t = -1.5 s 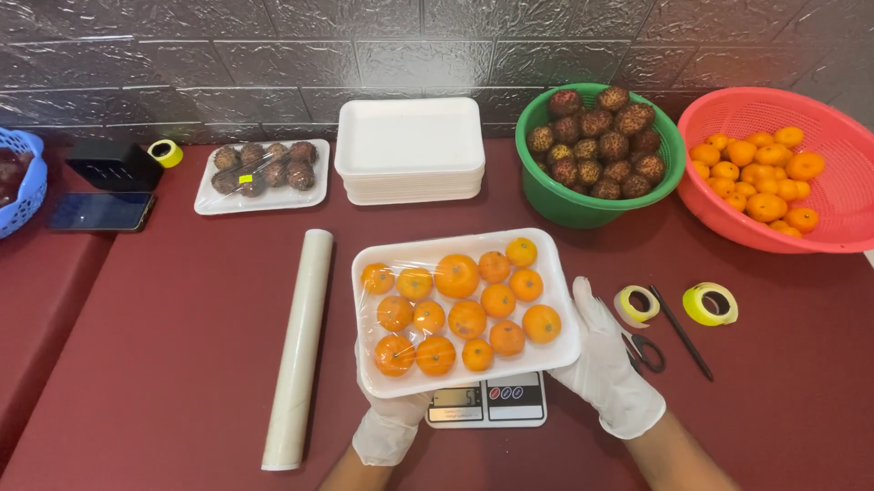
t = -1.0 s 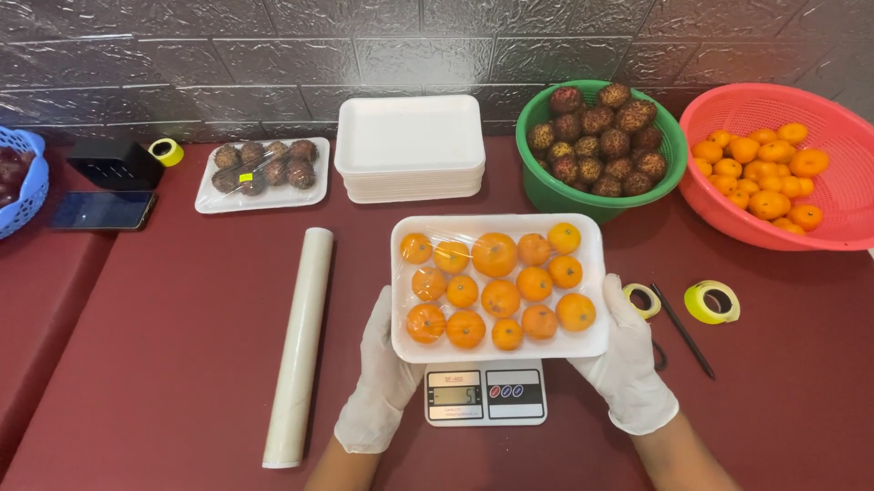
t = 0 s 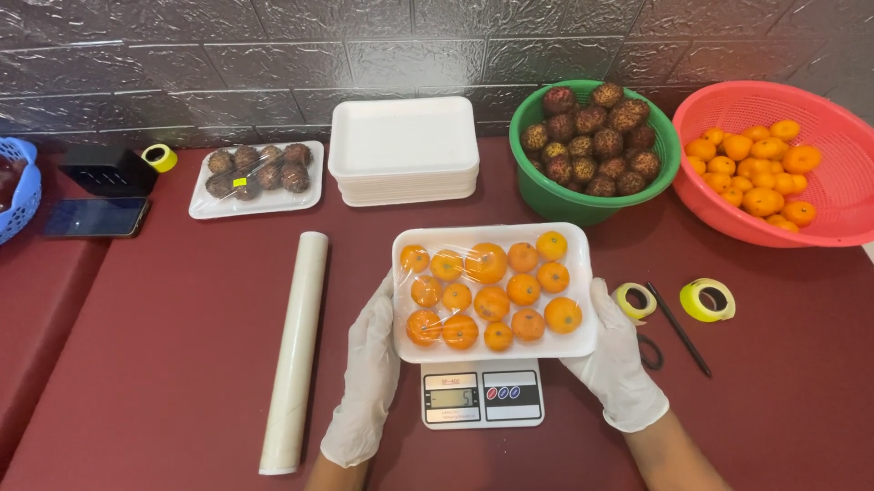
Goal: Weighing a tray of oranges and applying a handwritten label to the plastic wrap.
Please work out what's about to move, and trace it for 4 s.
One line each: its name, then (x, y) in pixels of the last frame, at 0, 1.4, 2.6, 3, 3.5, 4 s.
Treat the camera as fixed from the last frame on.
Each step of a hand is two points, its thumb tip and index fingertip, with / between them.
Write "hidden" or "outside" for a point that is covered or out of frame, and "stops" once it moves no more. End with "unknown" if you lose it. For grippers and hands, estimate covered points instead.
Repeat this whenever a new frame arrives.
plastic-wrapped white tray of oranges: (493, 292) (480, 298) (475, 304) stops
left hand: (386, 296)/(406, 260) (374, 289)/(402, 272) (371, 292)/(408, 280) (379, 283)/(406, 274) (379, 286)/(401, 276) (370, 291)/(386, 274)
right hand: (596, 279)/(552, 266) (570, 282)/(527, 277) (553, 285)/(514, 282) (539, 279)/(512, 275) (566, 285)/(556, 266) (569, 299)/(566, 270)

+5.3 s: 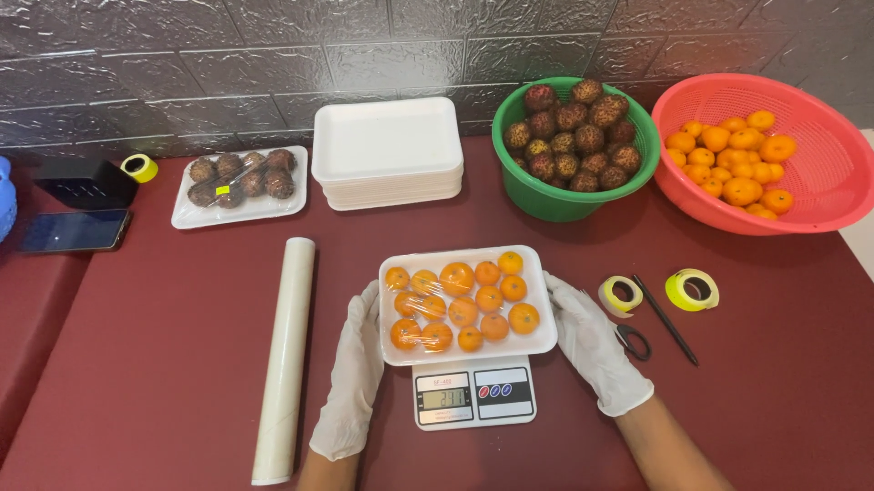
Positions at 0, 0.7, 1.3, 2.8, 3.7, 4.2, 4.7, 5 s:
roll of neon yellow labels: (620, 295) (620, 295) (620, 295) (620, 295) (627, 254) (533, 234) (509, 250) (497, 245)
left hand: (353, 298)/(376, 283) (346, 299)/(357, 278) (341, 304)/(350, 276) (414, 293)/(423, 263) (422, 271)/(420, 235) (489, 249)/(486, 186) (510, 279)/(500, 216) (508, 267)/(494, 205)
right hand: (550, 287)/(521, 270) (566, 280)/(548, 263) (572, 279)/(560, 257) (639, 324)/(629, 273) (622, 282)/(627, 225) (522, 271)/(543, 197) (500, 279)/(517, 225) (505, 297)/(527, 203)

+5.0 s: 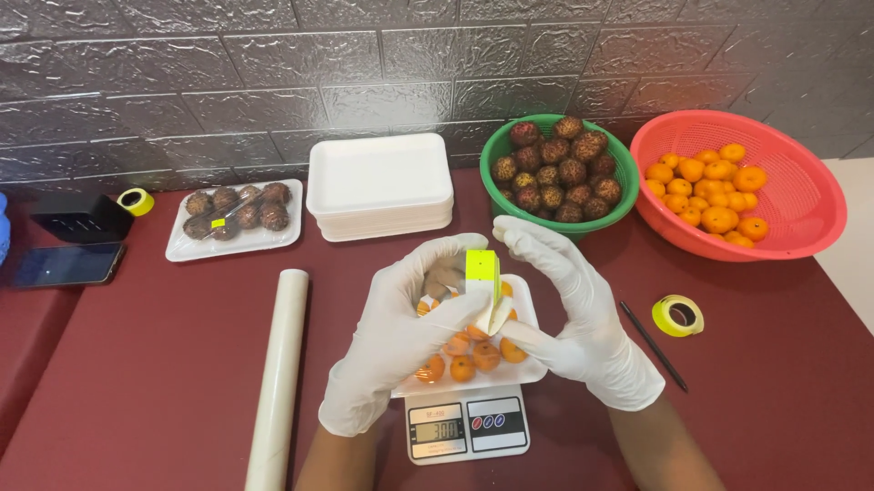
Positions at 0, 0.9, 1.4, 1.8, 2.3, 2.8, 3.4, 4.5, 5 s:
roll of neon yellow labels: (482, 280) (496, 267) (460, 248) (449, 243) (446, 241) (435, 241) (453, 249) (460, 255) (458, 255)
long black pen: (654, 346) (654, 346) (651, 347) (650, 347) (645, 334) (651, 271) (605, 291) (606, 282) (602, 281)
left hand: (494, 300)/(480, 240) (500, 306)/(491, 226) (472, 275)/(448, 213) (464, 261)/(444, 207) (459, 262)/(441, 204) (445, 258)/(438, 213) (462, 281)/(451, 218) (470, 281)/(457, 229) (462, 283)/(452, 227)
right hand: (491, 329)/(510, 240) (498, 294)/(506, 244) (587, 284)/(579, 253) (651, 348)/(672, 343) (651, 345)/(650, 338) (592, 269)/(582, 264) (523, 261)/(521, 252) (494, 264)/(506, 263) (492, 263)/(502, 264)

